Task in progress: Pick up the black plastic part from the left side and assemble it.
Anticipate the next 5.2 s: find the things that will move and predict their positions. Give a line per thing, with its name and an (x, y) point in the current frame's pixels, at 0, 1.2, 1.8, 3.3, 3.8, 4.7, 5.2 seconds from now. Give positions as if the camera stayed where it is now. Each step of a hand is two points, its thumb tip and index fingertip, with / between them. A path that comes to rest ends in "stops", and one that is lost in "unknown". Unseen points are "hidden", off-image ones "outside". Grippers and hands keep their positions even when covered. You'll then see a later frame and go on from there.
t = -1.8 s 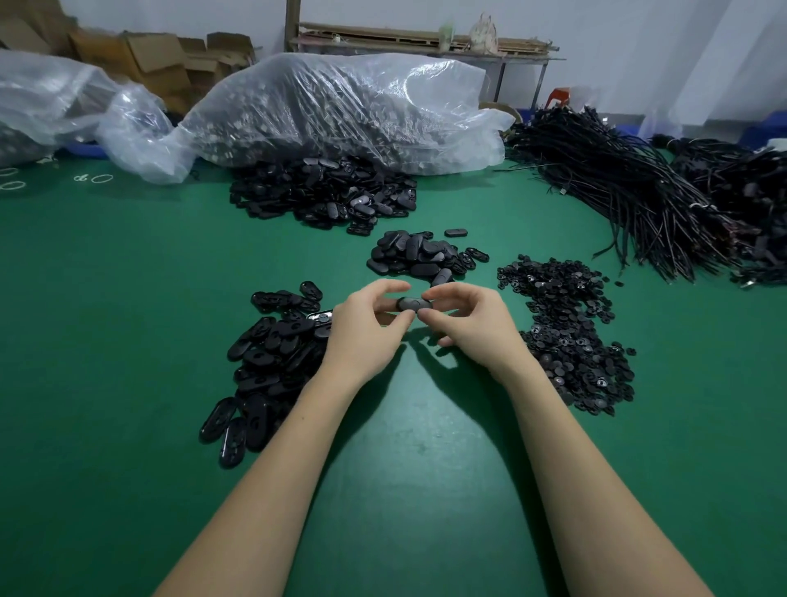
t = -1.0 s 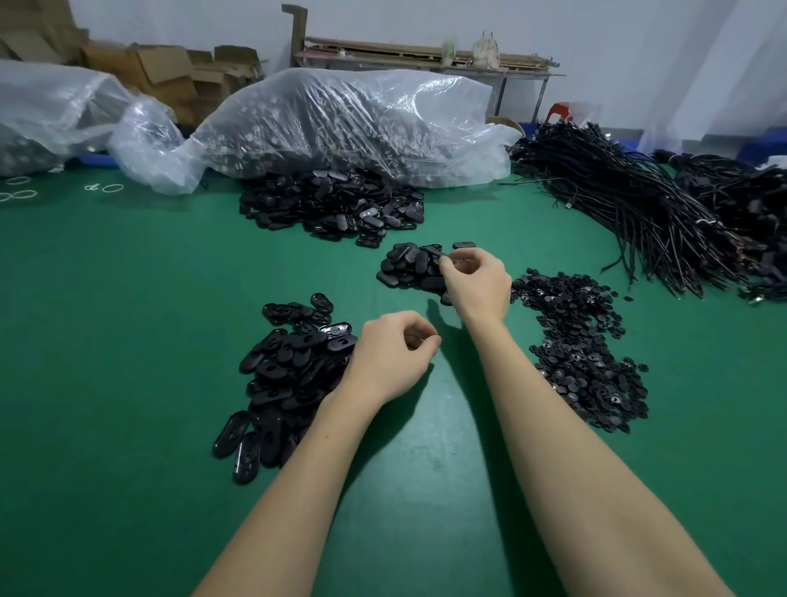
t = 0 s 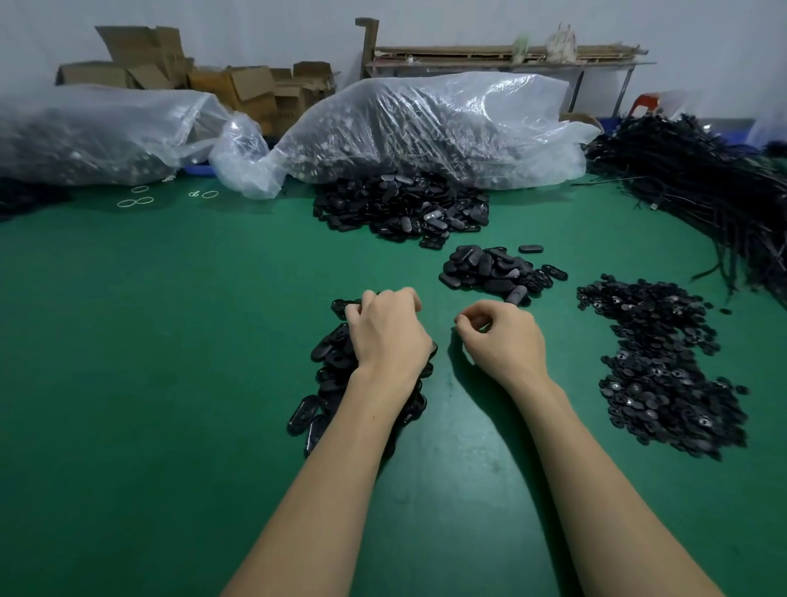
black oval plastic shell: hidden (530, 332) (519, 328) (498, 317) (492, 319) (486, 326) (496, 322)
small black plastic button: hidden hidden (576, 311) (504, 315) hidden hidden hidden
left hand: (411, 317)/(416, 299) (527, 346)/(519, 335) (516, 342)/(511, 326) (491, 319)/(492, 309) (488, 327)/(495, 315) (484, 330)/(490, 322) (489, 325)/(496, 312)
right hand: (460, 315)/(455, 322) (630, 351)/(613, 333) (582, 323)/(575, 315) (503, 321)/(507, 314) (495, 328)/(505, 322) (491, 336)/(500, 333) (501, 325)/(505, 323)

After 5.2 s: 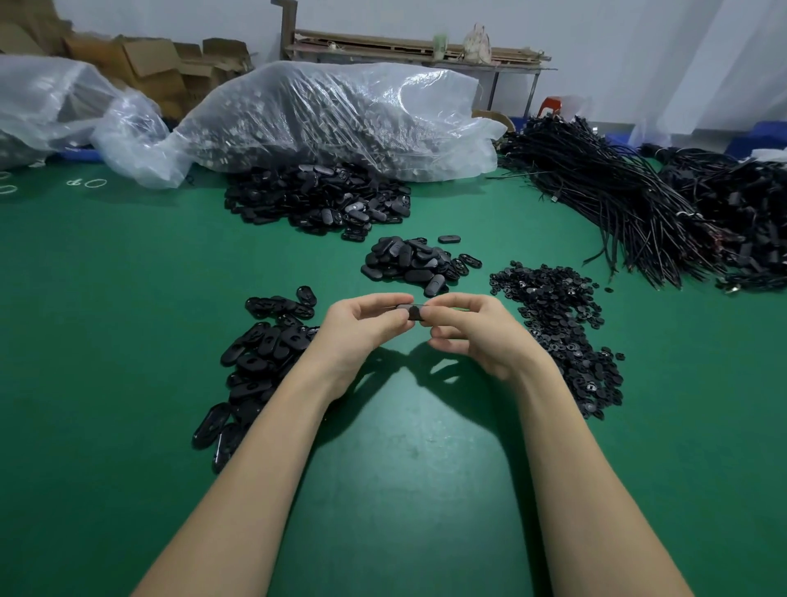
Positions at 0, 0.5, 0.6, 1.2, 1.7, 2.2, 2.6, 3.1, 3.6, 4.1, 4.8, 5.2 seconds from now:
right hand: (418, 314)/(422, 311) (419, 299)/(420, 299) (411, 301)/(415, 301) (422, 308)/(421, 311) (421, 312)/(422, 313) (413, 312)/(421, 310) (411, 317)/(417, 314) (410, 322)/(417, 319) (411, 326)/(416, 320) (408, 324)/(416, 320) (418, 298)/(420, 295) (412, 307)/(414, 300)

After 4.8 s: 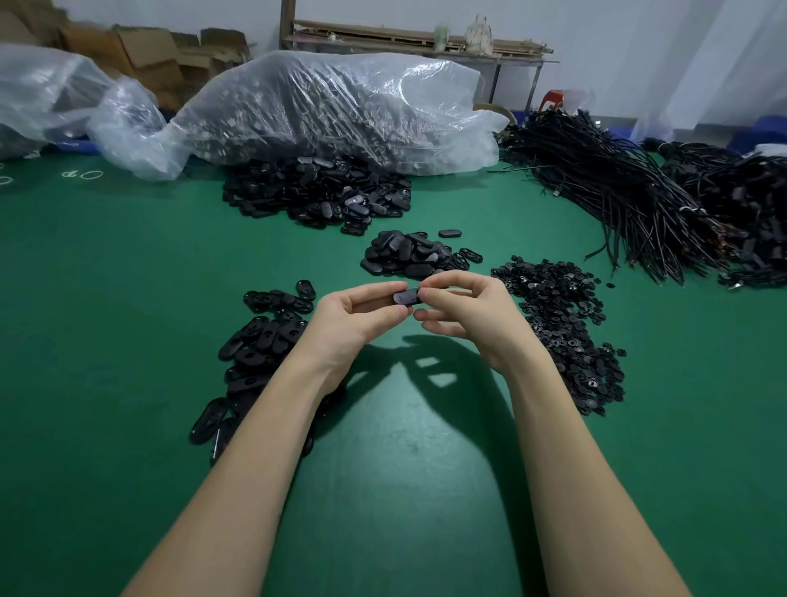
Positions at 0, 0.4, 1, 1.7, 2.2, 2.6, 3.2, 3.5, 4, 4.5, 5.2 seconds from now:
black oval plastic shell: (408, 297) (407, 301) (401, 305) (394, 307) (395, 308) (394, 308) (388, 310) (390, 296) (401, 293) stops
left hand: (408, 312)/(413, 286) (403, 306)/(404, 294) (400, 311)/(401, 302) (393, 316)/(397, 307) (395, 317)/(398, 308) (395, 317)/(397, 309) (388, 316)/(391, 310) (385, 304)/(389, 289) (395, 306)/(391, 293) (396, 294)/(397, 283) (398, 293)/(400, 281)
right hand: (419, 292)/(420, 290) (412, 302)/(415, 294) (410, 312)/(410, 303) (406, 315)/(406, 308) (406, 318)/(406, 311) (404, 317)/(407, 310) (398, 317)/(401, 312) (404, 301)/(394, 296) (409, 294)/(411, 297) (416, 293)/(416, 290) (413, 294)/(414, 291)

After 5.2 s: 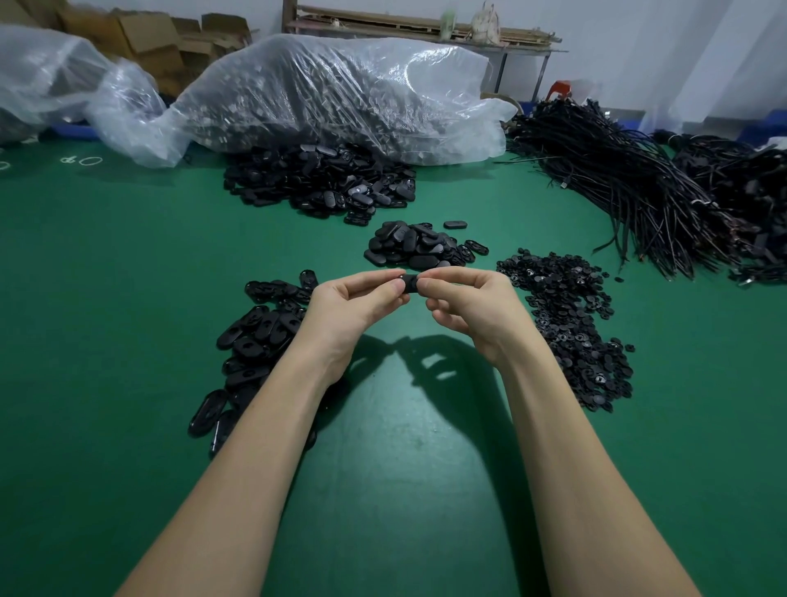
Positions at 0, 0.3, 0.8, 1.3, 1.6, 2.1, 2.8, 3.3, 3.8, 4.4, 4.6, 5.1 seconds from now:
black oval plastic shell: (409, 283) (409, 285) (407, 284) (396, 291) (395, 294) (395, 295) (419, 230) hidden hidden hidden hidden hidden
black oval plastic shell: hidden hidden hidden hidden hidden hidden (317, 316) (317, 316) (318, 317) (406, 287) (410, 288) (417, 298)
left hand: (402, 284)/(406, 272) (402, 286)/(404, 274) (396, 288)/(402, 277) (394, 298)/(397, 289) (397, 301)/(399, 294) (395, 303)/(397, 294) (416, 303)/(417, 302) (419, 312)/(421, 312) (411, 318)/(415, 318) (406, 294)/(400, 288) (408, 296)/(403, 290) (404, 301)/(404, 294)
right hand: (418, 286)/(419, 283) (417, 288)/(418, 285) (413, 285)/(419, 276) (407, 297)/(413, 295) (407, 300)/(411, 298) (407, 302)/(411, 301) (419, 218)/(414, 221) (388, 238)/(386, 245) (319, 317)/(319, 310) (405, 292)/(404, 293) (426, 283)/(423, 287) (503, 276)/(500, 275)

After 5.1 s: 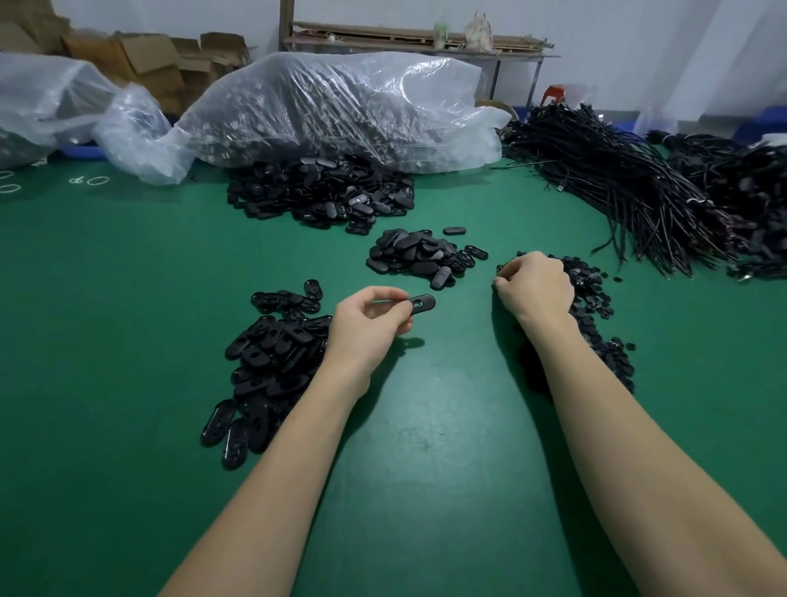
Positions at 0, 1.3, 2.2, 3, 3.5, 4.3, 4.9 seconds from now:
black oval plastic shell: (419, 304) (409, 300) (415, 299) (413, 312) (413, 315) (405, 317) (403, 307)
left hand: (407, 307)/(407, 301) (401, 298)/(400, 288) (408, 299)/(410, 292) (409, 316)/(411, 307) (407, 320)/(413, 309) (406, 324)/(411, 313) (399, 320)/(405, 296)
right hand: (503, 280)/(501, 279) (428, 300)/(423, 293) (422, 299)/(424, 298) (417, 316)/(420, 310) (420, 318)/(422, 313) (415, 324)/(419, 318) (419, 313)/(415, 307)

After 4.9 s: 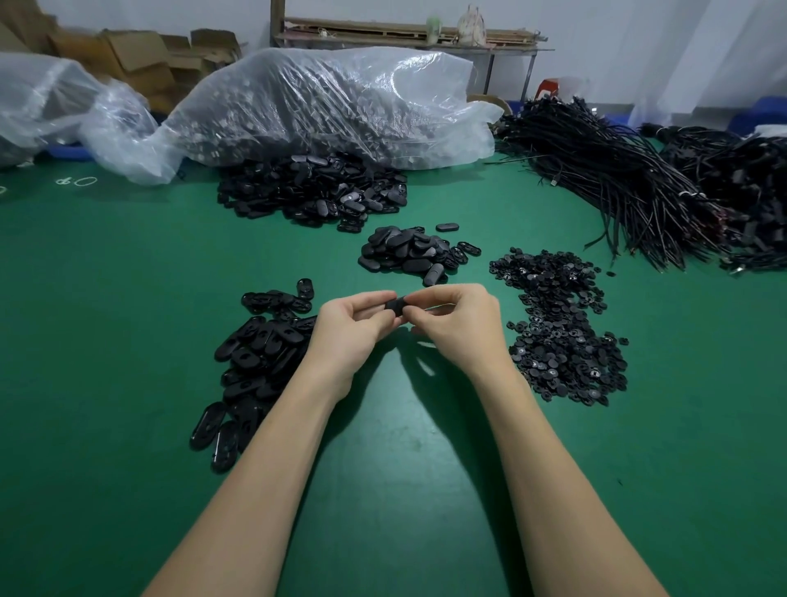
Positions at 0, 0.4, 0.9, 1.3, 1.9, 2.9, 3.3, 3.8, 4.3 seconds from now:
black oval plastic shell: (395, 305) (407, 299) (407, 300) (404, 300) (404, 303) (391, 311) (401, 301) (416, 232) (428, 298)
left hand: (390, 318)/(397, 294) (399, 313)/(403, 291) (403, 312)/(405, 291) (402, 312)/(404, 291) (397, 312)/(401, 301) (393, 314)/(396, 310) (393, 298)/(388, 283) (410, 314)/(409, 308) (415, 317)/(413, 312)
right hand: (411, 311)/(407, 305) (418, 302)/(420, 300) (415, 301)/(416, 300) (413, 304)/(413, 303) (406, 311)/(414, 305) (403, 319)/(407, 317) (411, 310)/(411, 298) (413, 225)/(420, 221) (435, 288)/(430, 292)

